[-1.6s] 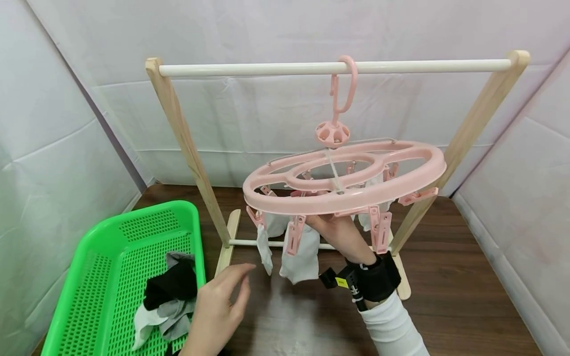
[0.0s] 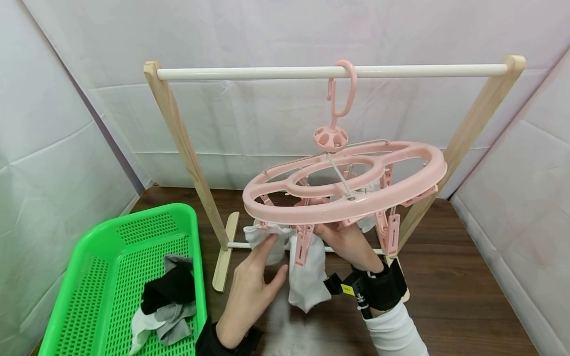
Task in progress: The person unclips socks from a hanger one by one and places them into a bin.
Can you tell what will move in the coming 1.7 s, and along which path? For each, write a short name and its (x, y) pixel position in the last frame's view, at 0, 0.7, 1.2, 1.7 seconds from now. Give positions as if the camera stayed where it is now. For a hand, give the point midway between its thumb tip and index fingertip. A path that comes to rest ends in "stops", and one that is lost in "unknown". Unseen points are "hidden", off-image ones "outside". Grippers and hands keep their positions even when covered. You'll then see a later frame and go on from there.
white sock: (307, 275) (299, 267) (287, 289) (263, 294)
left hand: (285, 247) (295, 254) (285, 263) (255, 271)

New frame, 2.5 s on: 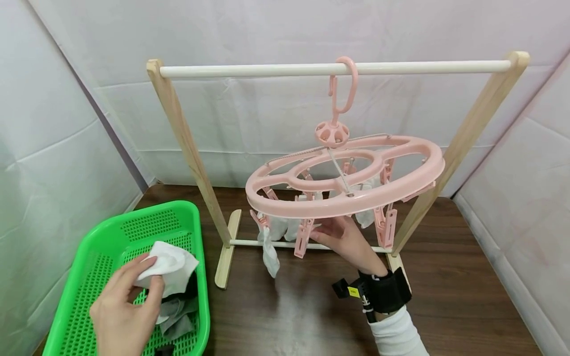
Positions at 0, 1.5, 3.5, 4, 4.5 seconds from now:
pink round clip hanger: (344, 175) (343, 175) hidden (330, 173) (326, 171)
white sock: (167, 267) (155, 265) stops
white sock: hidden hidden hidden (365, 222) (364, 249)
left hand: (162, 262) (189, 266) (209, 287) (234, 287) (260, 292)
right hand: (311, 222) (385, 201) unknown

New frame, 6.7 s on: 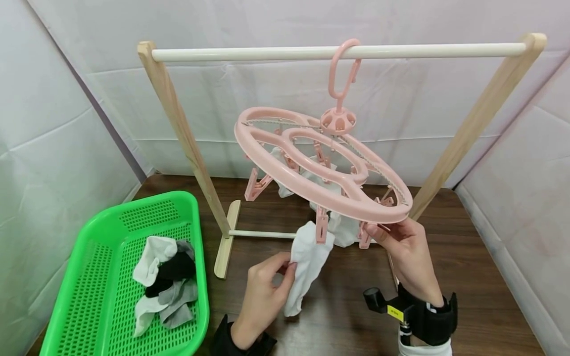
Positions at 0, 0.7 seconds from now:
white sock: (307, 265) (242, 254)
left hand: (300, 259) (237, 252)

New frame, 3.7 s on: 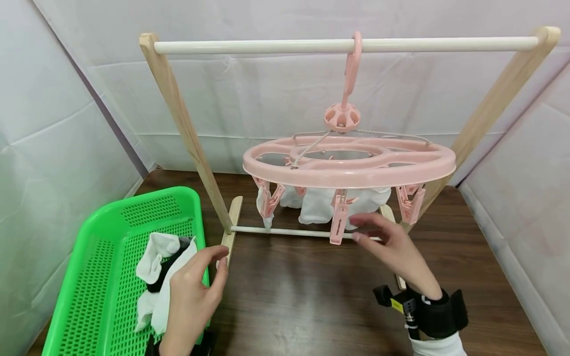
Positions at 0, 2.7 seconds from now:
white sock: (365, 202) (359, 220)
left hand: (232, 253) (312, 251)
right hand: (352, 226) (372, 165)

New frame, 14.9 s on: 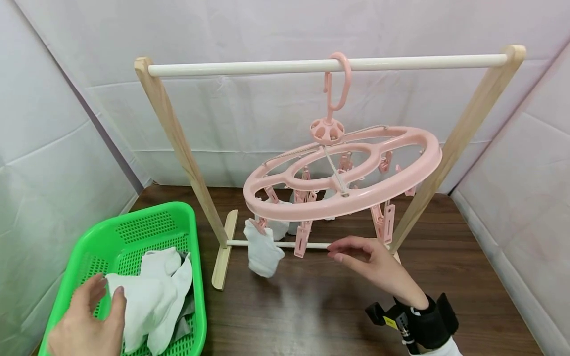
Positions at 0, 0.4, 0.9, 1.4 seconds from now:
white sock: (140, 303) (121, 311) stops
left hand: (121, 277) (148, 279) (170, 283) (192, 282)
right hand: (333, 251) (322, 248) (304, 241) (287, 231)

